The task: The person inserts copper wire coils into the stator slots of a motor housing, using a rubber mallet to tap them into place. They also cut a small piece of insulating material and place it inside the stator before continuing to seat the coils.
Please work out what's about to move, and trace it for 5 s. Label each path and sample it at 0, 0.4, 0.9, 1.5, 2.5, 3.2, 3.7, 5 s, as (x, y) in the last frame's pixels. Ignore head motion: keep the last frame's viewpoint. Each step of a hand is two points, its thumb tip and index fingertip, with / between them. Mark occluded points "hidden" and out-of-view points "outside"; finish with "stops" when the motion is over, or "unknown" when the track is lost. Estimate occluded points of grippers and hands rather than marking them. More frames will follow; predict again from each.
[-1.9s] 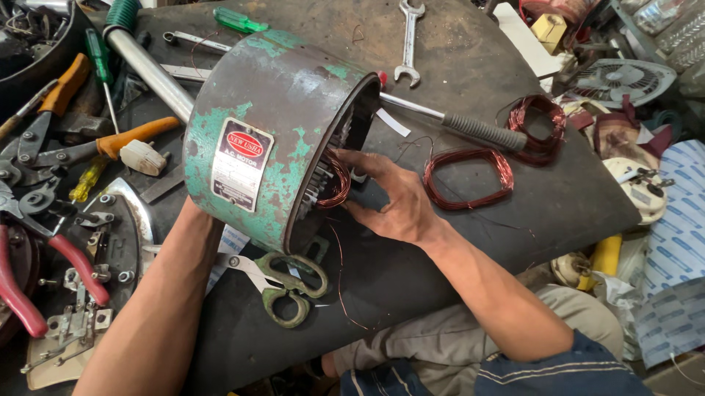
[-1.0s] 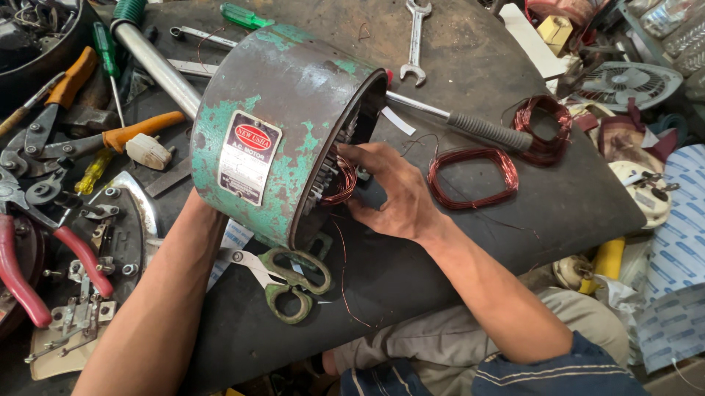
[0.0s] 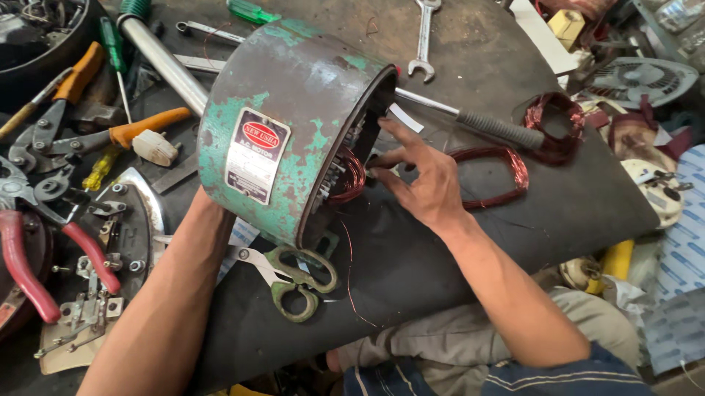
green motor stator housing: (295, 130) (341, 59) (339, 68) (341, 67) (349, 67) (348, 70) (339, 80) (332, 83)
copper wire coil: (349, 179) (426, 69) (406, 103) (405, 110) (417, 112) (400, 114) (390, 121) (379, 122)
left hand: (245, 123)/(264, 117) (297, 48)/(313, 46) (293, 53)/(309, 51) (294, 54)/(307, 49) (308, 48)/(325, 48) (308, 58)/(326, 55) (296, 62)/(314, 58) (289, 73)/(300, 67)
right hand: (372, 174)/(381, 118) (433, 70)/outside (404, 62)/(412, 34) (407, 60)/(414, 45) (420, 63)/(423, 38) (403, 83)/(413, 63) (398, 88)/(403, 70) (378, 91)/(381, 78)

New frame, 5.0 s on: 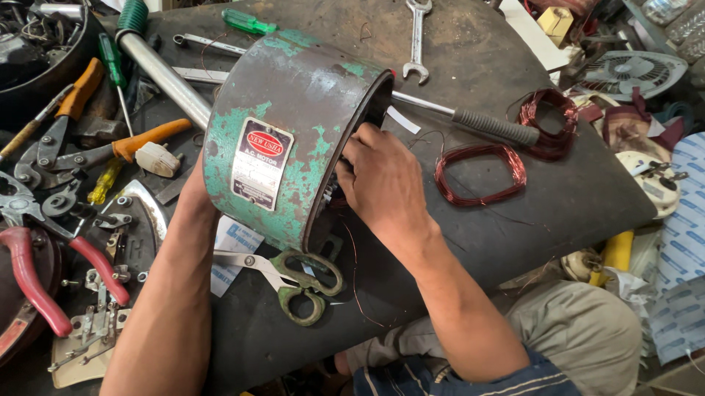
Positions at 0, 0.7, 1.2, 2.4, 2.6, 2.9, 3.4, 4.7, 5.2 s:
green motor stator housing: (296, 140) (286, 128) (281, 144) (281, 150) (278, 153) (281, 155) (281, 157) hidden hidden
copper wire coil: (338, 201) (331, 188) (326, 215) (323, 221) (317, 222) (329, 224) (335, 222) (347, 204) (360, 212)
left hand: (247, 137)/(260, 126) (240, 118)/(255, 111) (230, 131)/(244, 128) (226, 140)/(243, 139) (221, 144)/(240, 142) (228, 147)/(249, 142) (221, 148)/(241, 143) unknown
right hand: (336, 165)/(338, 151) (328, 154)/(334, 135) (321, 177)/(318, 164) (332, 191)/(332, 178) (328, 196)/(326, 184) (358, 181)/(363, 165) (348, 197)/(329, 171) (374, 209)/(362, 195) (380, 235)/(363, 194)

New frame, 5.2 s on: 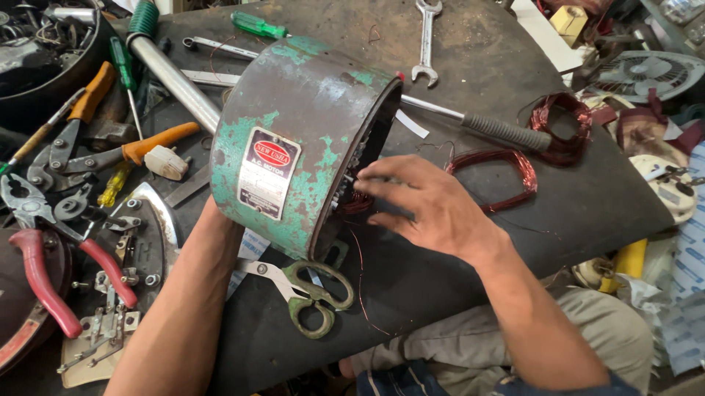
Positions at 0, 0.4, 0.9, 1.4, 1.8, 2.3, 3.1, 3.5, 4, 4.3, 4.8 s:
copper wire coil: (357, 201) (353, 213) (350, 210) (351, 206) (362, 200) (368, 198) (371, 199) (359, 205) (349, 207) (350, 207) (355, 218)
right hand: (375, 223)/(359, 186) (382, 217)/(356, 207) (373, 210)/(343, 204) (370, 213)/(352, 199) (384, 198)/(367, 185) (397, 180)/(375, 169) (379, 213)/(366, 191) (374, 216)/(364, 196) (361, 218)/(351, 198) (364, 220)/(349, 198) (374, 220)/(349, 203)

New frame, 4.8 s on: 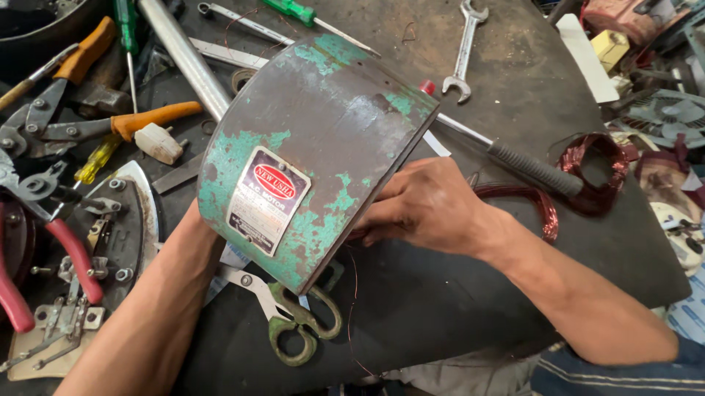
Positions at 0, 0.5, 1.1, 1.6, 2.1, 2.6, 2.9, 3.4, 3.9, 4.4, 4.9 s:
green motor stator housing: hidden hidden hidden (331, 153) (334, 147) (333, 144) (346, 153) (368, 183) stops
copper wire coil: (355, 236) (364, 232) (386, 212) stops
green-handled scissors: (278, 307) (278, 307) (278, 307) (278, 307) (278, 307) (278, 307) (278, 307) (278, 307) (295, 304) outside outside
blue-printed insulation paper sheet: (229, 264) (229, 264) (229, 264) (229, 264) (229, 264) (229, 264) (229, 264) (229, 264) (229, 264) (252, 277) (291, 331)
right hand: (374, 243)/(351, 221) (384, 240)/(370, 223) (378, 245)/(373, 233) (368, 237)/(372, 221) (374, 238)/(368, 226) (428, 285)/(424, 270) (429, 290)/(422, 279) (393, 377)/(376, 377) (331, 339)/(305, 294) outside/(409, 394) outside

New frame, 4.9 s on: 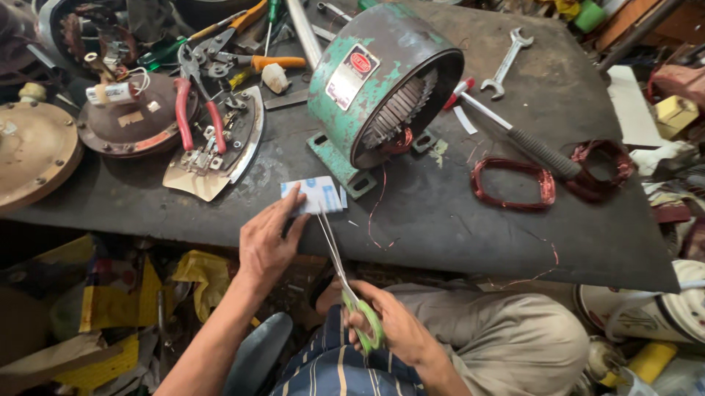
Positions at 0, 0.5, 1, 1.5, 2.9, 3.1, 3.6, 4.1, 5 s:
green-handled scissors: (344, 280) (339, 275) (339, 271) (334, 271) (330, 265) (328, 263) (327, 259) (326, 257) (311, 220)
blue-printed insulation paper sheet: (312, 196) (325, 200) (319, 198) (326, 198) (320, 192) (320, 189) (318, 187) (315, 184) (304, 164)
left hand: (304, 214)/(296, 182) (293, 210)/(260, 169) (304, 211)/(294, 175) (310, 216)/(301, 180) (305, 211)/(297, 175) (304, 208)/(296, 172) (303, 206)/(296, 171) (301, 204)/(292, 166) (290, 179)/(284, 149)
right hand: (348, 317)/(339, 286) (333, 306)/(329, 271) (333, 305)/(332, 267) (328, 304)/(325, 266) (319, 298)/(323, 257) (318, 296)/(321, 255) (318, 290)/(318, 253) (314, 289)/(319, 253) (295, 230)/(295, 214)

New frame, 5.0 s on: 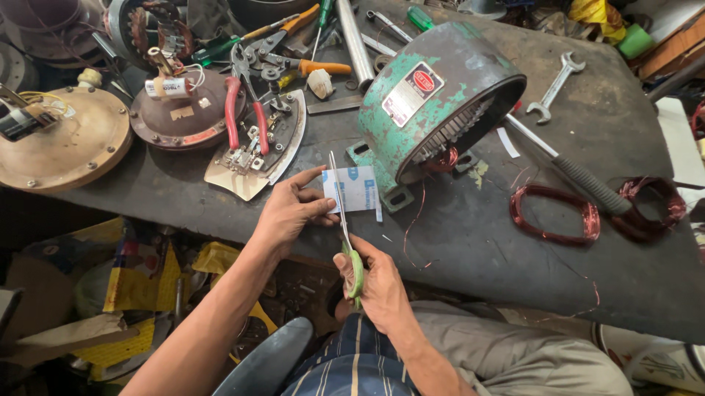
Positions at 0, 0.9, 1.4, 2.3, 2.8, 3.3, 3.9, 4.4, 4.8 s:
green motor stator housing: (441, 106) (441, 106) (441, 106) (441, 106) (441, 106) (441, 106) (441, 106) (441, 106) (408, 125)
green-handled scissors: (347, 244) (371, 237) (352, 201) (359, 183) stops
narrow insulation paper strip: hidden (321, 167) (322, 198) (477, 231) (490, 187) (534, 173) (504, 207) (498, 192) (454, 159)
left hand: (332, 202)/(328, 168) (333, 181)/(316, 145) (331, 205)/(319, 172) (465, 238)/(497, 185) (485, 194)/(520, 143) (521, 176)/(569, 118) (484, 209)/(528, 165) (398, 98)/(415, 78) (382, 91)/(392, 87)
right hand: (335, 257)/(333, 237) (364, 271)/(383, 215) (357, 235)/(355, 202) (479, 249)/(499, 233) (500, 204)/(517, 193) (538, 181)/(554, 173) (508, 223)/(522, 203) (491, 193)/(502, 182) (448, 157)/(456, 150)

